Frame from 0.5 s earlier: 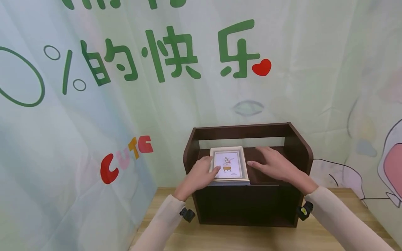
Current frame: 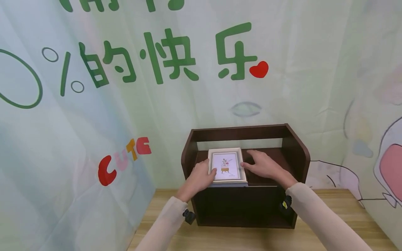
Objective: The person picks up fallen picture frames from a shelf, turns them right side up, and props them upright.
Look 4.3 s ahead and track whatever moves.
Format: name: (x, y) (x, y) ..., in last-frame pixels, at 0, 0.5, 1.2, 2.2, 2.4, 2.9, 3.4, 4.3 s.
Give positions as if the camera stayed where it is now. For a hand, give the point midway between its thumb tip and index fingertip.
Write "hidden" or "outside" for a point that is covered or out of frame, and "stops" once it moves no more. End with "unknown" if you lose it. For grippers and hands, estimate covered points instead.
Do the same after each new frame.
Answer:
cream picture frame with plant print: (227, 167) (226, 167) (226, 168) (227, 158) (227, 155) (227, 150) stops
left hand: (208, 163) (206, 163) (204, 166) (202, 153) (201, 150) (201, 147) (201, 147) (202, 152)
right hand: (236, 157) (230, 158) (228, 162) (236, 147) (236, 144) (237, 141) (236, 141) (238, 129)

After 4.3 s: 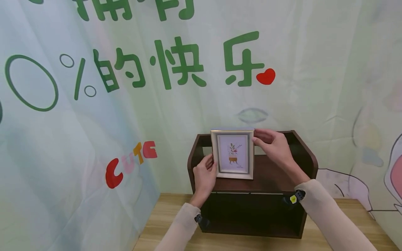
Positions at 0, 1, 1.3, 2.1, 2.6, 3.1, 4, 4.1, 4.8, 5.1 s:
cream picture frame with plant print: (233, 155) (237, 157) (236, 158) (236, 158) (237, 158) (237, 158) (238, 159) (237, 159) (241, 159) (246, 160)
left hand: (208, 156) (214, 150) (218, 152) (224, 151) (221, 144) (227, 137) (232, 139) (232, 139) (237, 138) (247, 139)
right hand: (245, 134) (239, 147) (234, 151) (230, 153) (232, 153) (231, 153) (233, 159) (232, 160) (240, 162) (247, 163)

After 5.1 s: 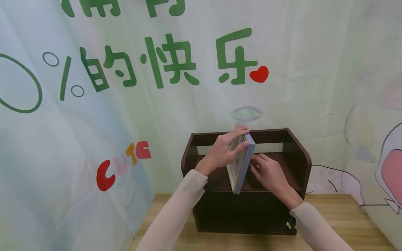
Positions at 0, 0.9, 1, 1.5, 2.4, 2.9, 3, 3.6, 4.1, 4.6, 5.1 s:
left hand: (241, 138) (251, 139) (252, 139) (245, 135) (230, 139) (231, 142) (231, 142) (225, 144) (218, 147) (213, 149) (211, 150)
right hand: (242, 162) (246, 164) (247, 164) (248, 165) (240, 171) (238, 173) (238, 173) (248, 171) (253, 162) (251, 156) (249, 154)

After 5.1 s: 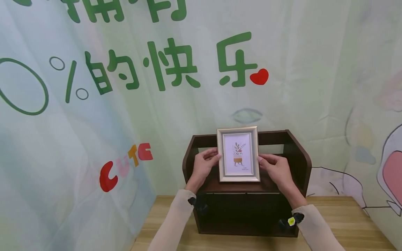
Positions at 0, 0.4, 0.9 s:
right hand: (250, 155) (250, 155) (260, 156)

